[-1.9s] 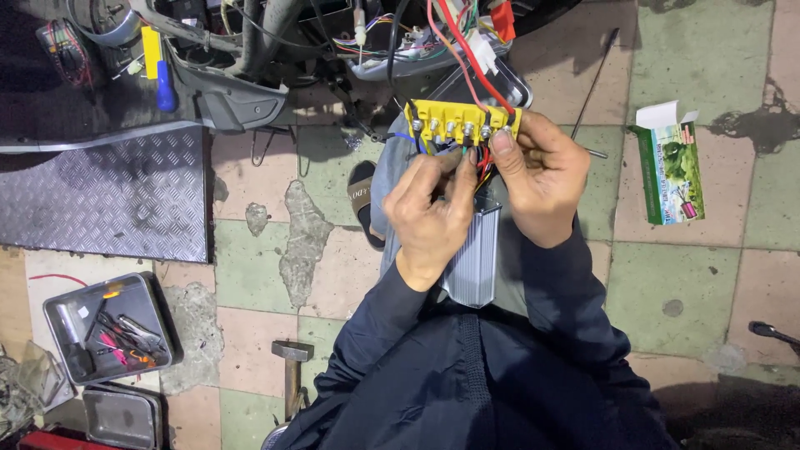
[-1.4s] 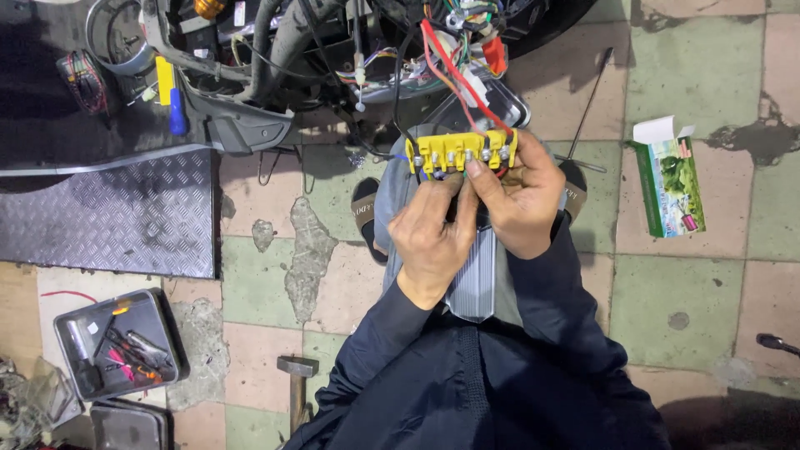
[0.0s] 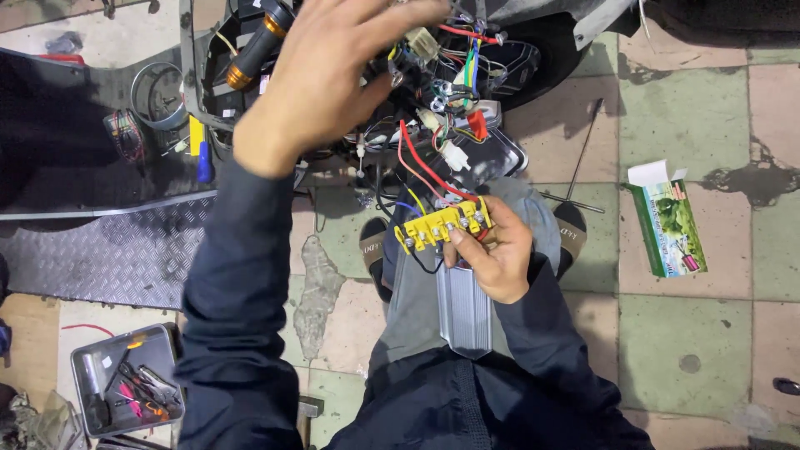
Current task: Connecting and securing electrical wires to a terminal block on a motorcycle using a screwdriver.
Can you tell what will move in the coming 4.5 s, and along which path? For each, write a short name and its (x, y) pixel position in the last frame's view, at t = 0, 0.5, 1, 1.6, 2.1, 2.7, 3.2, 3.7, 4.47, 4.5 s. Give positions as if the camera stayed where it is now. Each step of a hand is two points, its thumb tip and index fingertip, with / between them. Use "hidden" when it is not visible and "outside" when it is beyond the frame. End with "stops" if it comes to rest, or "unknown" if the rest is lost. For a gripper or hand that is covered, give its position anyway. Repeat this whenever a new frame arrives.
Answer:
yellow terminal block: (442, 225) (446, 221) (438, 220) (456, 205) stops
multicolored wire harness with white and orange plugs: (458, 94) (460, 87) (462, 82) (459, 82) (470, 98) (471, 97) (466, 105) (458, 115) (423, 78) (424, 79)
small white plastic connector: hidden hidden hidden hidden hidden (451, 39) (458, 51) (456, 66) (527, 76) (521, 70)
right hand: (455, 236)/(459, 205) (458, 235)/(464, 206) (451, 232)/(458, 204) (527, 169)/(532, 127) (481, 71)/(469, 32) (458, 39)/(458, 55) (464, 52)/(467, 65) (465, 66)/(468, 81) (540, 75)/(517, 81) (536, 79)/(513, 77)

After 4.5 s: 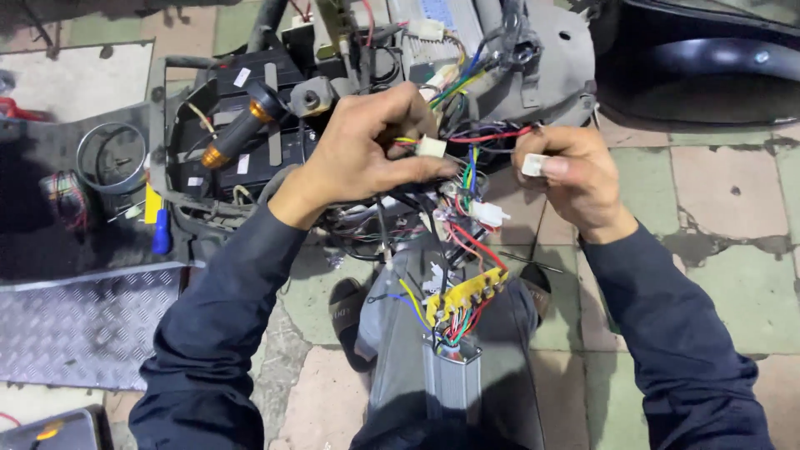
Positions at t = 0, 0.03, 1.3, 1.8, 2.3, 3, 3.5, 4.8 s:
multicolored wire harness with white and orange plugs: (472, 181) (472, 180) (484, 137) (486, 119) (495, 131) (491, 135) (503, 133) (492, 141)
cable with green, yellow and blue ring-terminal wires: (460, 81) (460, 81) hidden hidden hidden (415, 99) (340, 85) (356, 234)
left hand: (450, 171)/(420, 140) (451, 167)/(419, 135) (412, 102)/(417, 71) unknown
right hand: (550, 168)/(523, 167) (548, 171)/(521, 164) (521, 115)/(511, 103) (473, 179)/(460, 139) (469, 146)/(485, 117) (512, 92)/(495, 60) (482, 81)/(479, 53) (544, 145)/(572, 88)

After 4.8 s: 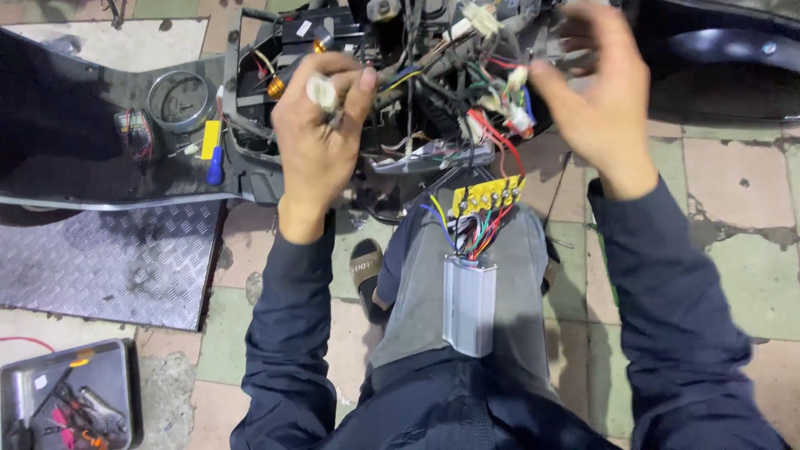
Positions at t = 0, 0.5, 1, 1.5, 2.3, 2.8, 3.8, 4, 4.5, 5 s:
yellow terminal block: (485, 195) (499, 182) (477, 208) (469, 197) (455, 203) (447, 193) (462, 204) (471, 208) (474, 202) (481, 205)
silver finned controller box: (470, 306) (470, 306) (470, 306) (470, 306) (468, 270) (449, 235) (469, 249) (480, 255) (478, 243) (486, 263)
cable with green, yellow and blue ring-terminal wires: (394, 82) (442, 108) (444, 119) (442, 119) (432, 109) (428, 111) (430, 102) (428, 98) (426, 102) (423, 104)
left hand: (377, 82)/(378, 87) (447, 179)/(449, 171) (445, 198)/(452, 172) (449, 174)/(439, 151) (437, 166)/(442, 152) (442, 161)/(437, 156) (431, 133)/(426, 150) (412, 130)/(417, 137) (420, 132)/(428, 137) (405, 137)/(417, 139)
right hand: (540, 78)/(562, 23) (523, 198)/(530, 172) (496, 218)/(486, 195) (490, 201)/(478, 189) (470, 217)/(464, 188) (477, 198)/(460, 183) (492, 206)/(475, 192) (495, 212)/(477, 185) (499, 201)/(477, 183) (506, 202)/(485, 188)

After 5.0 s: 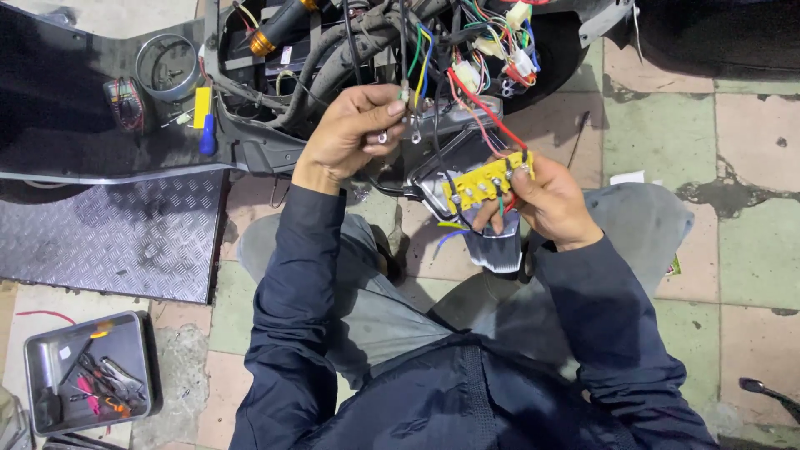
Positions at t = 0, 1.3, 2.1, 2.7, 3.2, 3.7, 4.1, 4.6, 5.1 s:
yellow terminal block: (489, 181) (470, 159) (460, 141) (461, 141) (462, 146) (464, 149) (469, 150) (475, 148) (469, 155)
silver finned controller box: (494, 246) (461, 247) (466, 253) stops
cable with green, yellow and blue ring-terminal wires: (420, 65) (434, 56) (439, 66) (443, 52) stops
left hand: (400, 107)/(414, 107) (447, 104)/(452, 88) (450, 121)/(457, 98) (456, 190)/(449, 178) (469, 174)/(461, 176) (473, 163)/(467, 173) (476, 172)/(475, 165) (432, 107)/(433, 97) (432, 47)/(439, 72)
right hand: (518, 175)/(495, 159) (497, 152)/(478, 134) (484, 133)/(467, 124) (490, 141)/(476, 129) (487, 151)/(476, 130) (469, 170)/(474, 142) (478, 161)/(498, 132) (487, 158)/(513, 125) (480, 167)/(504, 129)

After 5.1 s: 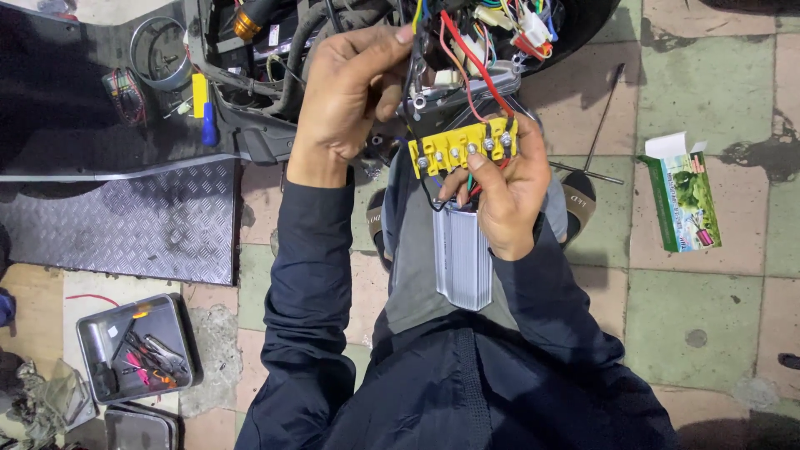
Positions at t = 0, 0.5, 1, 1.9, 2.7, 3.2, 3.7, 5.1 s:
yellow terminal block: (462, 146) (465, 153) (476, 136) (469, 144) (481, 142) (485, 140) (490, 135) (453, 127)
cable with green, yellow and blue ring-terminal wires: (419, 25) (410, 31) (390, 52) (404, 38) (367, 20) (396, 24) (428, 28) (430, 42)
left hand: (397, 32)/(412, 59) (395, 42)/(403, 49) (376, 41)/(392, 53) (385, 24)/(396, 55) (351, 11)/(344, 30) unknown
right hand: (476, 160)/(502, 113) (480, 165)/(498, 116) (485, 153)/(515, 114) (480, 159)/(505, 117) (495, 153)/(521, 114) (498, 154)/(522, 116) (502, 148)/(526, 109) (464, 138)/(479, 87)

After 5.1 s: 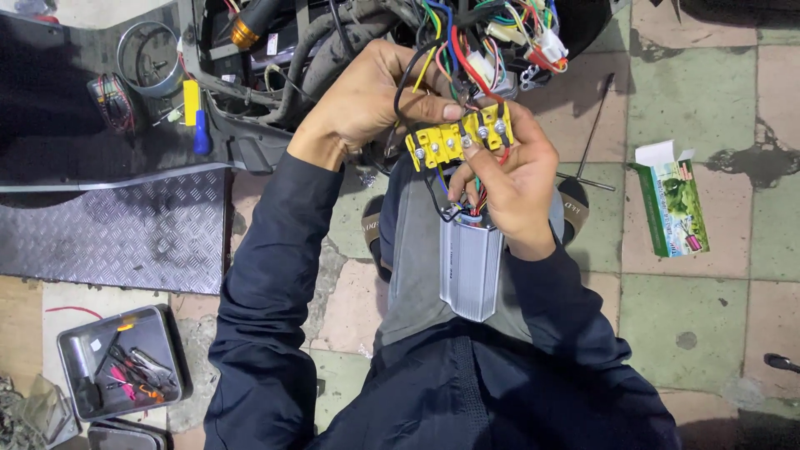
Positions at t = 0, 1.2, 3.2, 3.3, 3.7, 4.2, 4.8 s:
yellow terminal block: (459, 138) (445, 140) hidden (699, 317) (515, 176) (503, 151) (495, 147)
cable with green, yellow and blue ring-terminal wires: (434, 53) (423, 48) hidden hidden (502, 77) (445, 58) (439, 60)
left hand: (453, 116)/(444, 108) (439, 122)/(433, 104) (490, 198)/(490, 202) (485, 206)/(488, 203) (386, 201)/(375, 185) (480, 183)/(501, 162) (483, 186)/(499, 166)
right hand: (470, 148)/(485, 99) (455, 156)/(468, 102) unknown

